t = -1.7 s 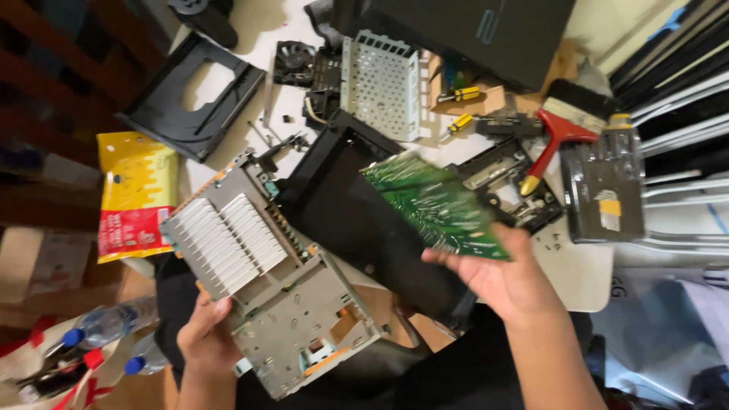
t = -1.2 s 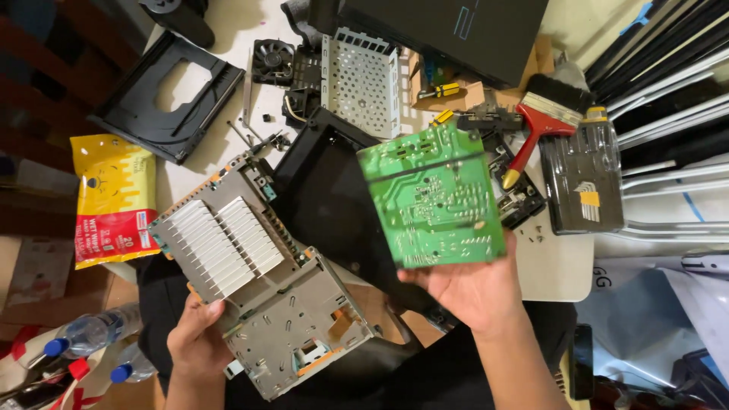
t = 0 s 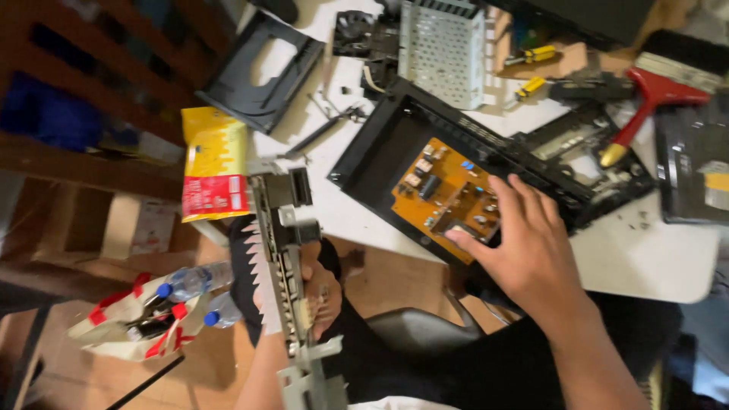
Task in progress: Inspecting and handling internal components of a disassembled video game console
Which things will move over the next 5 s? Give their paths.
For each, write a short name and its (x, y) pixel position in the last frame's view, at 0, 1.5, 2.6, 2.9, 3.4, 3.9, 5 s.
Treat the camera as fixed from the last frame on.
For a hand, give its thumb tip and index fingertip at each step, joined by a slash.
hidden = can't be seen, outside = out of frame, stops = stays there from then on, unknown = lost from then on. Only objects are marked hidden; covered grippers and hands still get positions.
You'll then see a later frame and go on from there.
metal motherboard chassis with heatsink: (287, 285) (384, 265) (391, 268) (395, 270) (399, 274) (401, 268) (412, 264)
green and orange power supply board: (447, 199) (463, 223) (436, 213) (435, 213) (453, 246) (451, 242) (467, 236)
left hand: (269, 288)/(304, 273) (342, 274)/(355, 241) (351, 275)/(364, 242) (352, 274)/(364, 241) (358, 277)/(370, 248) (360, 275)/(375, 239) (372, 268)/(386, 231)
right hand: (454, 237)/(498, 180) (510, 211)/(510, 203) (428, 265)/(438, 228) (441, 270)/(440, 227) (461, 285)/(428, 237) (457, 273)/(428, 234) (490, 260)/(451, 225)

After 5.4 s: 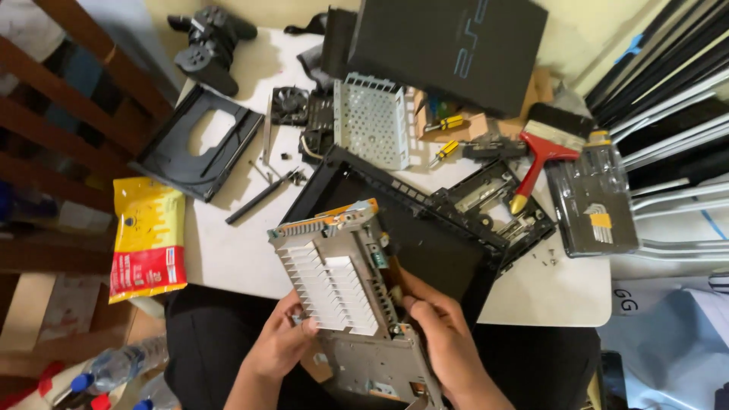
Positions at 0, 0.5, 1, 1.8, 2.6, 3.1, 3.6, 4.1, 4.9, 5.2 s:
metal motherboard chassis with heatsink: (351, 310) (344, 313) (339, 328) (350, 328) (359, 322) (347, 324) (342, 324) (343, 325) (355, 308) (387, 298)
green and orange power supply board: (393, 268) (385, 258) (378, 270) (388, 276) (407, 287) (403, 286) (393, 284) (395, 287) (403, 281) (386, 202)
left hand: (318, 325)/(328, 282) (316, 326)/(327, 288) (305, 334)/(315, 300) (311, 329)/(323, 290) (324, 321)/(321, 280) (318, 318)/(308, 268) (311, 322)/(303, 269) (313, 318)/(303, 276) (323, 315)/(309, 277) (347, 317)/(335, 275)
right hand: (410, 304)/(388, 273) (406, 292)/(386, 261) (400, 321)/(388, 278) (404, 322)/(394, 283) (395, 344)/(402, 290) (388, 350)/(400, 295) (375, 350)/(390, 302) (373, 348)/(391, 303) (392, 329)/(396, 287) (414, 308)/(414, 255)

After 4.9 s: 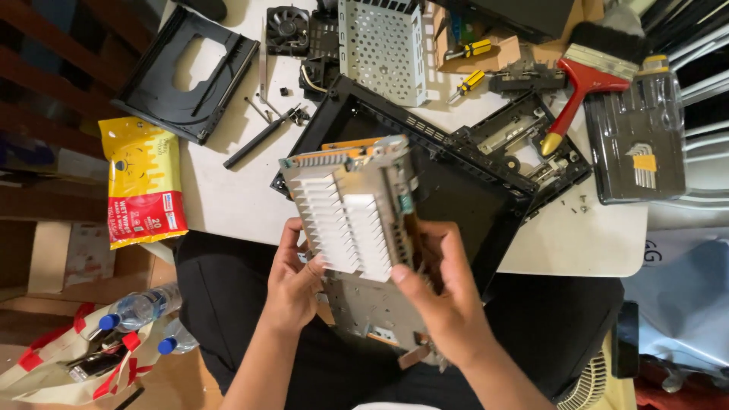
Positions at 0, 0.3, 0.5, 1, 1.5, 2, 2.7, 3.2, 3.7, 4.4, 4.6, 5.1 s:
metal motherboard chassis with heatsink: (359, 256) (393, 246) (417, 248) (470, 224) (512, 224) (378, 280) (337, 271) (350, 259) (362, 240) (368, 221) (285, 177) (352, 206)
green and orange power supply board: (410, 228) (393, 140) (429, 134) (416, 144) (400, 155) (383, 167) (388, 259) (364, 203) (309, 188) (200, 158) (158, 147) (438, 235)
black plastic console shell: (433, 182) (433, 182) (433, 182) (433, 182) (433, 182) (433, 182) (433, 182) (433, 182) (423, 178) (428, 166) (463, 215) (437, 152)
left hand: (327, 263)/(311, 224) (350, 265)/(337, 222) (359, 273)/(358, 213) (367, 307)/(370, 258) (357, 353)/(382, 260) (333, 290)/(327, 228) (306, 236)/(338, 222) (277, 258)/(311, 236) (307, 260)/(327, 253) (316, 255)/(322, 249) (300, 271)/(270, 259) (388, 269)/(397, 254)
right hand: (397, 279)/(403, 235) (422, 257)/(424, 201) (456, 247)/(442, 211) (526, 235)/(498, 211) (565, 254)/(547, 217) (407, 302)/(408, 235) (391, 302)/(381, 251) (517, 262)/(529, 245) (478, 276)/(505, 233) (481, 276)/(508, 232) (470, 278)/(502, 229) (459, 277)/(493, 228)

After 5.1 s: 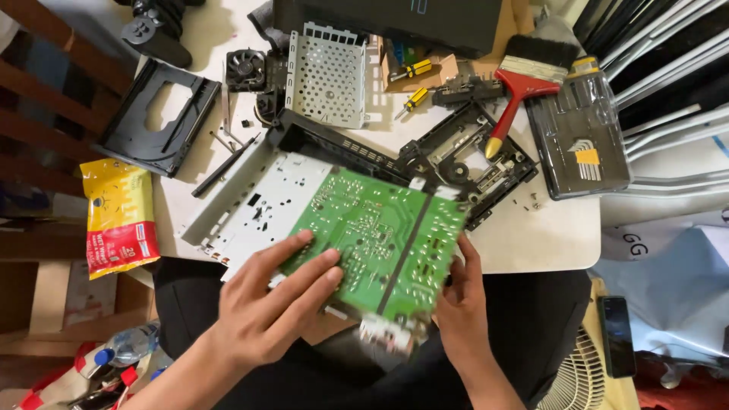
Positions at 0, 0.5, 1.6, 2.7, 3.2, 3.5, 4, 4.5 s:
metal motherboard chassis with heatsink: (290, 222) (306, 207) (313, 210) (320, 199) (316, 200) (316, 203) (317, 206) (309, 210)
green and orange power supply board: (376, 243) (385, 238) (386, 239) (395, 234) (385, 239) (379, 244) (378, 246) (378, 255)
black plastic console shell: (364, 165) (366, 169) (372, 169) (375, 166) (381, 164) (367, 162) stops
left hand: (331, 279)/(335, 263) (347, 269)/(359, 258) (355, 272)/(360, 271) (324, 285)/(359, 251) (320, 279)/(304, 256) (325, 270)/(326, 265) (330, 267)/(326, 268) (328, 280)/(320, 258)
right hand: (420, 284)/(451, 233) (431, 279)/(455, 232) (437, 278)/(454, 234) (441, 280)/(460, 228) (435, 276)/(450, 238) (426, 283)/(434, 240) (432, 289)/(441, 239) (432, 296)/(441, 241)

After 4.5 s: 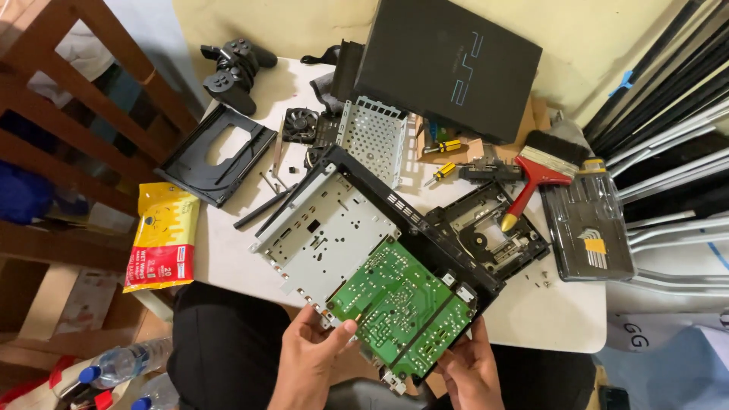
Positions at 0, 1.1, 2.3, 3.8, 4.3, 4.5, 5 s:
metal motherboard chassis with heatsink: (342, 256) (271, 201) (240, 206) (250, 205) stops
green and orange power supply board: (400, 307) (335, 261) (302, 258) (313, 261) (316, 260) (319, 259) (323, 259)
black plastic console shell: (404, 222) (433, 187) (430, 166) (578, 134) (643, 160) (642, 164) (616, 155)
left hand: (350, 325)/(344, 302) (283, 281)/(277, 256) (257, 283)/(264, 248) (267, 285)/(275, 253) (269, 285)/(272, 261) (269, 285)/(273, 264) (273, 284)/(277, 265)
right hand: (446, 356)/(458, 304) (517, 242)/(512, 212) (498, 262)/(527, 206) (515, 243)/(443, 218) (509, 245)/(484, 260) (509, 245)/(482, 254) (502, 252)/(475, 221)

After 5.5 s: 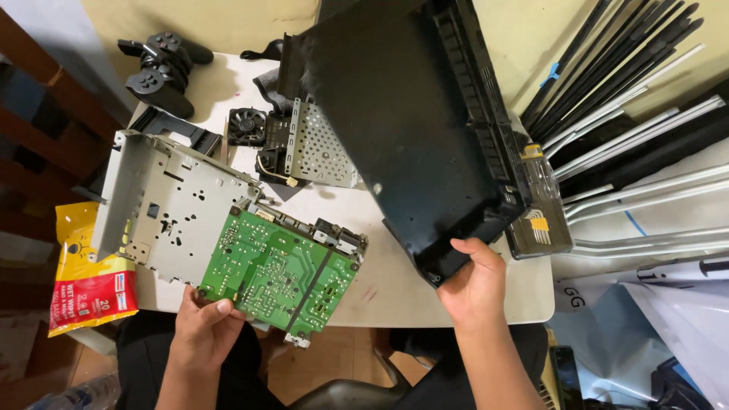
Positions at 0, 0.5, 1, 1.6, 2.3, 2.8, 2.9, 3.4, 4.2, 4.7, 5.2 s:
metal motherboard chassis with heatsink: (199, 224) (204, 223) (211, 222) (258, 220) (225, 229) (200, 239) (195, 232) (187, 216) (175, 216) (210, 197) (204, 203)
green and orange power supply board: (280, 273) (285, 272) (289, 269) (257, 309) (191, 326) (177, 339) (176, 332) (180, 314) (172, 312) (220, 285) (222, 289)
black plastic console shell: (416, 131) (429, 171) (422, 177) (450, 184) (400, 182) (437, 193) (473, 176) (582, 141) (473, 76) (416, 77) (438, 83)
left hand: (227, 308)/(229, 289) (228, 305)/(217, 288) (233, 302)/(220, 286) (203, 273)/(229, 267) (170, 263)/(204, 250) (179, 254)/(209, 244) (188, 253)/(215, 244) (221, 230)/(243, 225) (201, 229)/(222, 226) (137, 261)/(170, 253) (159, 263)/(187, 258)
right hand: (457, 246)/(451, 218) (505, 229)/(554, 227) (489, 228)/(521, 232) (504, 255)/(544, 269) (428, 292)/(455, 267) (446, 281)/(477, 250) (478, 264)/(514, 233) (581, 237)/(584, 212) (535, 123)/(545, 102) (472, 135)/(488, 114) (494, 120)/(509, 103)

